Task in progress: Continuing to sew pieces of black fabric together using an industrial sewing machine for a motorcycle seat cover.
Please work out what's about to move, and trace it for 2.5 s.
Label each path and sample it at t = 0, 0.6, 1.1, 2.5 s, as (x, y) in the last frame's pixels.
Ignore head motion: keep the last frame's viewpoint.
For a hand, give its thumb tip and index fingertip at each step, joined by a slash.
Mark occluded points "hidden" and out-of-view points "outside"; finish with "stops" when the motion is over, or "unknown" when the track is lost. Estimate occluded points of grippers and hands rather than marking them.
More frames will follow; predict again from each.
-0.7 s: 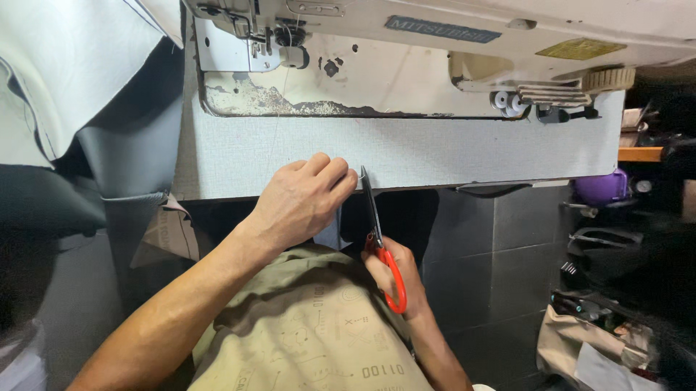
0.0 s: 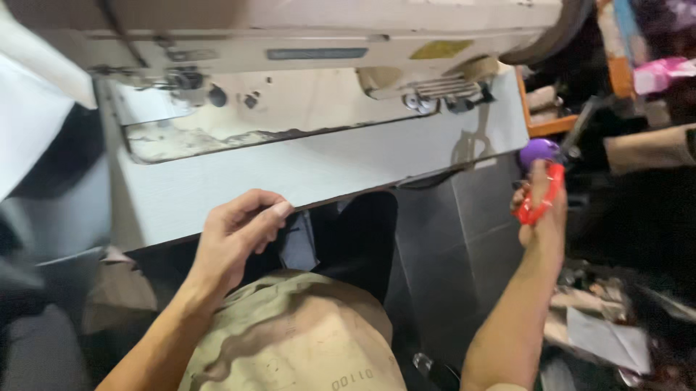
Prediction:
red-handled scissors: (555, 172) (332, 261) (326, 256) (496, 119)
white sewing thread: (295, 209) (293, 202) (294, 204) (309, 212)
left hand: (284, 216)/(289, 218) (274, 223)/(281, 215) (275, 220)/(283, 213) (306, 228)/(308, 236)
right hand: (527, 171)/(531, 185) (321, 278)/(323, 286) (312, 271)/(320, 284) (505, 134)/(507, 134)

